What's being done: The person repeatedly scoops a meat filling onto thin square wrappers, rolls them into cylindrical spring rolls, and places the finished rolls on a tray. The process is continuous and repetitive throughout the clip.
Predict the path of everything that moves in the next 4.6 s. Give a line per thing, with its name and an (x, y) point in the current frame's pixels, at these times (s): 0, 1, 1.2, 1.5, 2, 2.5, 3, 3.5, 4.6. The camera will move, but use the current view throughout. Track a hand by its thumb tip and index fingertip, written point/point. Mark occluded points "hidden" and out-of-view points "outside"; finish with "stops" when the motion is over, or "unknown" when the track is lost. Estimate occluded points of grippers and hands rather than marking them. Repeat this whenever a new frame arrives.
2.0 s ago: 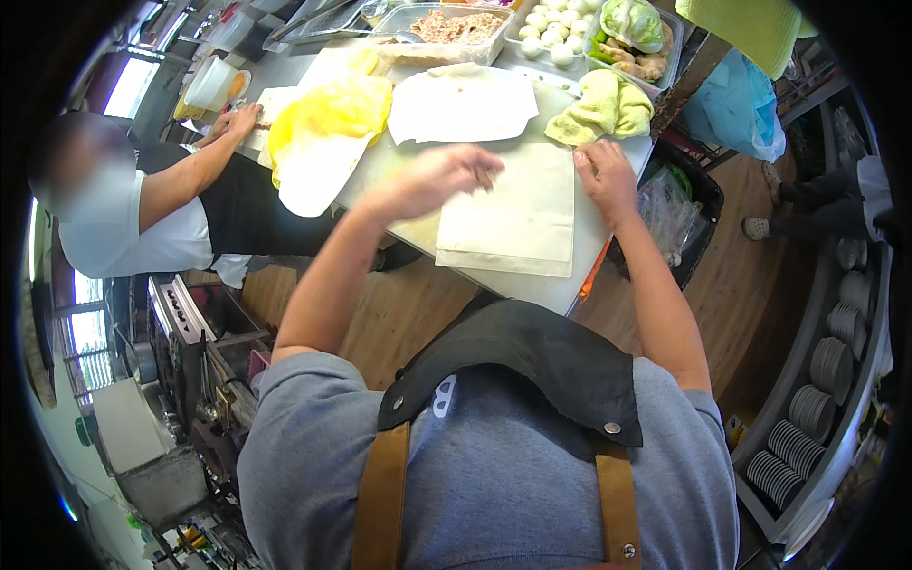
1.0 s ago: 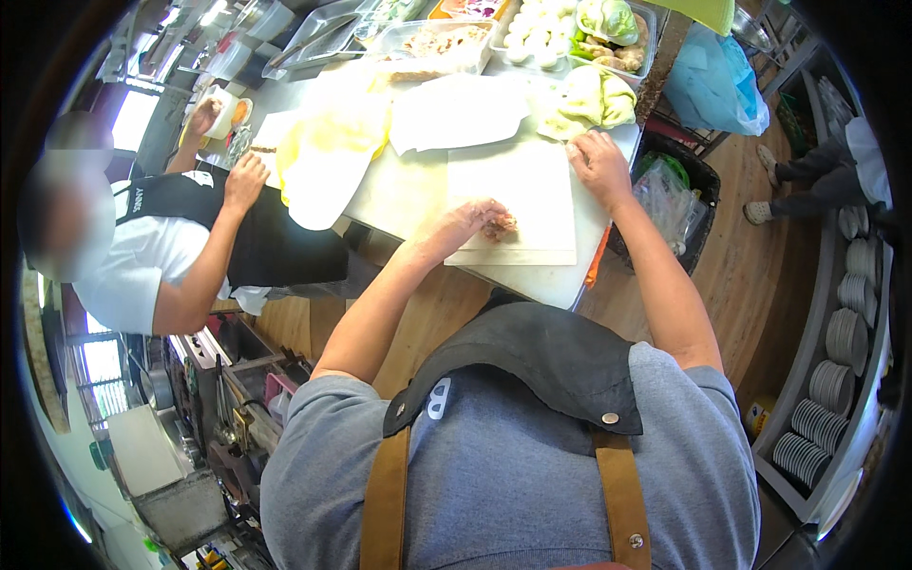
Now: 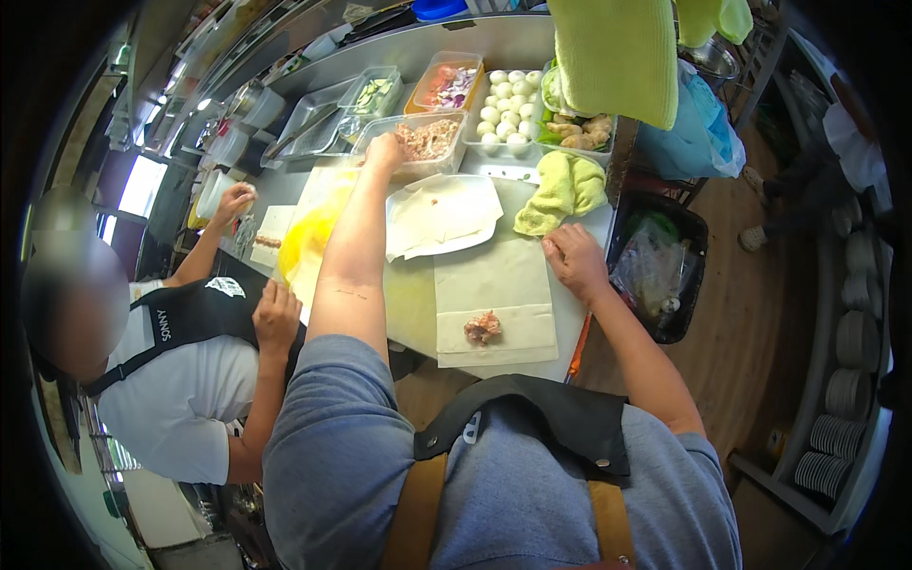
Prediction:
portion of minced meat filling: (483, 329) (483, 329) (491, 329) (502, 328) (499, 326) (485, 333) (482, 331) stops
left hand: (406, 152)/(403, 144) (501, 295)/(503, 291) (507, 321)/(512, 317) (509, 328)/(513, 319) (496, 321)/(495, 313) (480, 332)/(478, 320) (472, 329)/(471, 319) (462, 331)/(458, 317) (460, 336)/(457, 322)
right hand: (548, 244)/(551, 244) (548, 241)/(551, 240) (549, 238)/(552, 237) (549, 238)/(552, 238) (527, 265)/(529, 247) (496, 331)/(495, 314) (499, 332)/(497, 316) stops

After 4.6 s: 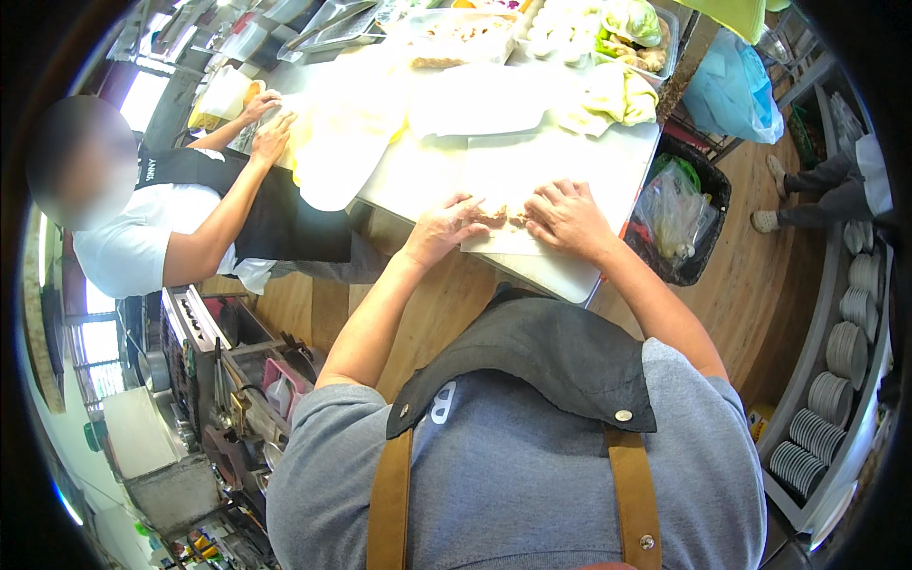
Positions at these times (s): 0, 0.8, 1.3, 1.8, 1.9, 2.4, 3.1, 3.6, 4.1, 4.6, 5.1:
portion of minced meat filling: (506, 219) (515, 220) (522, 218) (531, 212) (535, 214) (534, 221) (533, 218) (533, 218) (523, 211) stops
left hand: (485, 224)/(484, 209) (498, 222)/(499, 213) (518, 222)/(514, 204) (533, 219)/(529, 201) (538, 222)/(535, 204) (539, 221)/(539, 214) (552, 225)/(549, 209) (555, 219)/(552, 211) (532, 128)/(528, 119) (473, 43)/(463, 40) (472, 41)/(468, 38)
right hand: (532, 224)/(534, 207) (531, 225)/(533, 208) (535, 224)/(532, 206) (545, 221)/(537, 197) (549, 223)/(540, 200) (552, 223)/(551, 208) (560, 221)/(562, 206) (571, 223)/(575, 209) (585, 174)/(587, 161) (587, 177)/(586, 169) (591, 184)/(589, 175)

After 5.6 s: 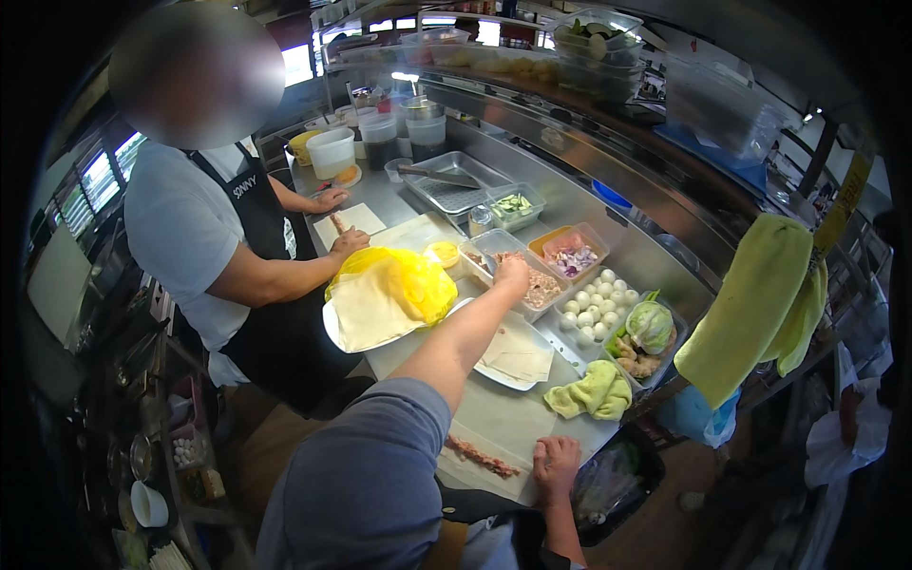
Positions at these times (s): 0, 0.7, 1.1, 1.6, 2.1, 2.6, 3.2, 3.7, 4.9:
portion of minced meat filling: (482, 457) (482, 457) (482, 457) (481, 458) (497, 464) (496, 466) (498, 465) (496, 472) (490, 461)
left hand: (520, 274)/(521, 268) (518, 251)/(517, 250) (529, 330)/(527, 326) (503, 466)/(509, 461) (504, 471)/(508, 463) (510, 475)/(517, 465) (514, 475)/(520, 466) (511, 478)/(518, 471) (494, 466)/(498, 460)
right hand: (540, 446)/(541, 444) (536, 442)/(538, 441) (548, 438)/(549, 441) (526, 471)/(529, 464) (517, 475)/(522, 466) (524, 486)/(525, 475) (541, 485)/(538, 476) (521, 484)/(529, 473) (514, 468)/(517, 451)

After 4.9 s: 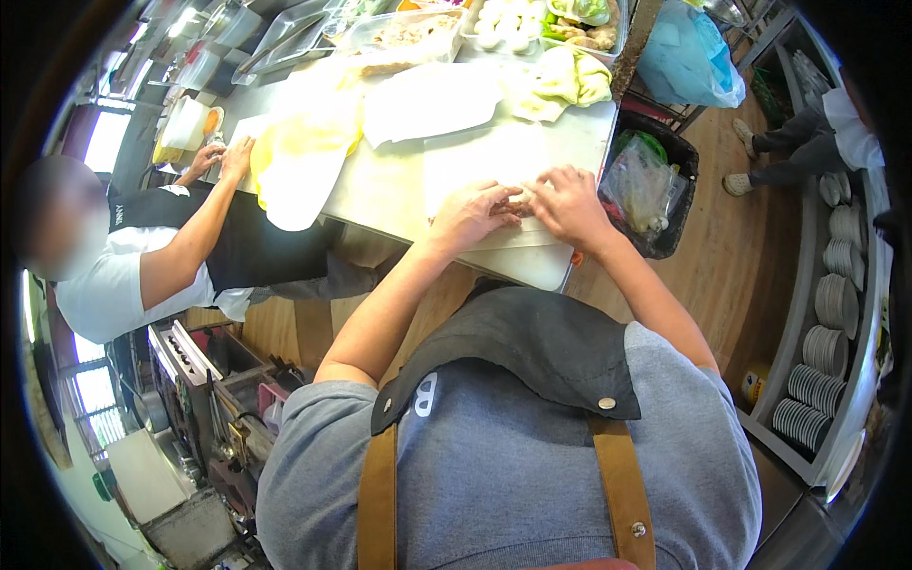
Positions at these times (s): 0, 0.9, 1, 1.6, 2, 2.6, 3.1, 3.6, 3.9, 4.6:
portion of minced meat filling: (506, 209) (496, 218) (496, 220) (486, 216) (486, 216) (486, 216) (491, 213) (497, 212) (501, 209) (489, 215)
left hand: (514, 213)/(515, 205) (468, 206)/(469, 205) (470, 220)/(470, 216) (396, 32)/(391, 27) (411, 50)/(409, 47) (386, 26)/(387, 25) (475, 209)/(482, 204) (487, 221)/(487, 208) (495, 217)/(494, 206) (441, 217)/(441, 209)
right hand: (536, 203)/(526, 184) (539, 188)/(531, 175) (538, 190)/(531, 177) (534, 191)/(528, 177) (538, 195)/(534, 179) (537, 192)/(533, 180) (537, 188)/(534, 181) stops

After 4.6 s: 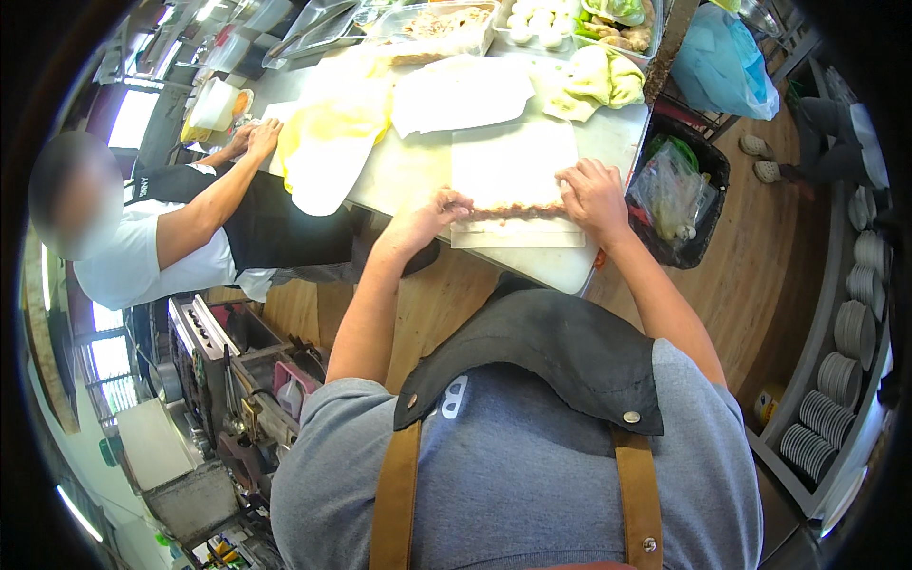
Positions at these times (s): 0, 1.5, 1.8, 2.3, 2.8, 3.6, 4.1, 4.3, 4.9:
portion of minced meat filling: (514, 212) (513, 212) (513, 212) (514, 211) (520, 211) (534, 207) (516, 210) (506, 212) (503, 211)
left hand: (466, 211)/(466, 203) (415, 16)/(412, 9) (446, 178)/(439, 160) (470, 220)/(469, 204) (490, 216)/(489, 204) (525, 210)/(525, 202) (475, 194)/(472, 179) (449, 218)/(445, 196) (466, 216)/(459, 199)
right hand: (568, 185)/(562, 179) (566, 189)/(562, 182) (570, 187)/(564, 178) (569, 184)/(563, 179) (568, 187)/(564, 182) (584, 167)/(572, 167) (573, 210)/(568, 194) (563, 218)/(557, 198) (552, 220)/(547, 205)

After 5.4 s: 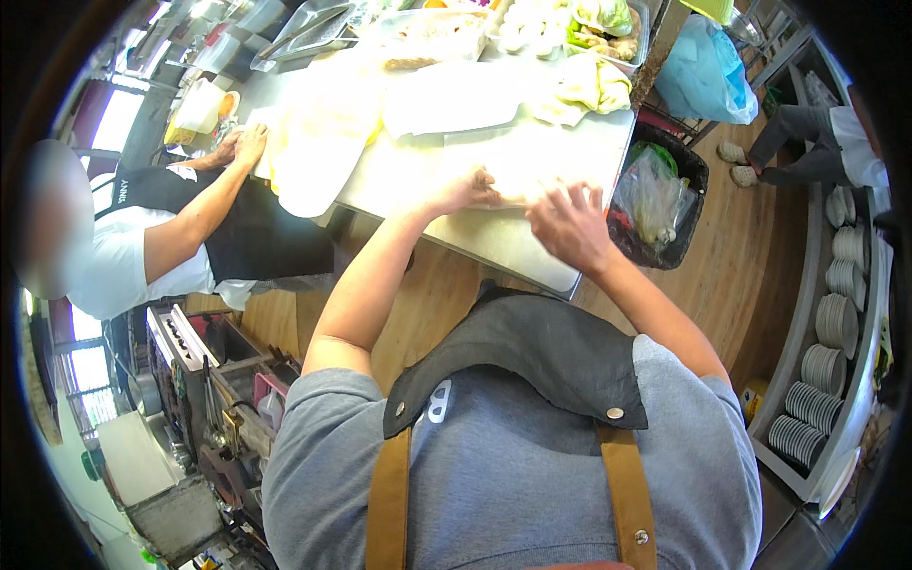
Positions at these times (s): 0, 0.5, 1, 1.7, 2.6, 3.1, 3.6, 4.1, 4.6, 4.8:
left hand: (496, 198)/(496, 195) (483, 176)/(482, 158) (500, 212)/(495, 199) (500, 216)/(497, 204) (509, 225)/(509, 204) (557, 221)/(557, 208) (516, 224)/(512, 210) (517, 224)/(520, 210) (491, 206)/(499, 193) (510, 215)/(512, 200)
right hand: (535, 218)/(529, 202) (521, 220)/(507, 193) (536, 220)/(524, 200) (545, 222)/(538, 207) (596, 189)/(580, 181) (596, 192)/(587, 177) (535, 227)/(532, 212) (537, 230)/(528, 207) (546, 216)/(530, 196) (539, 215)/(526, 194)

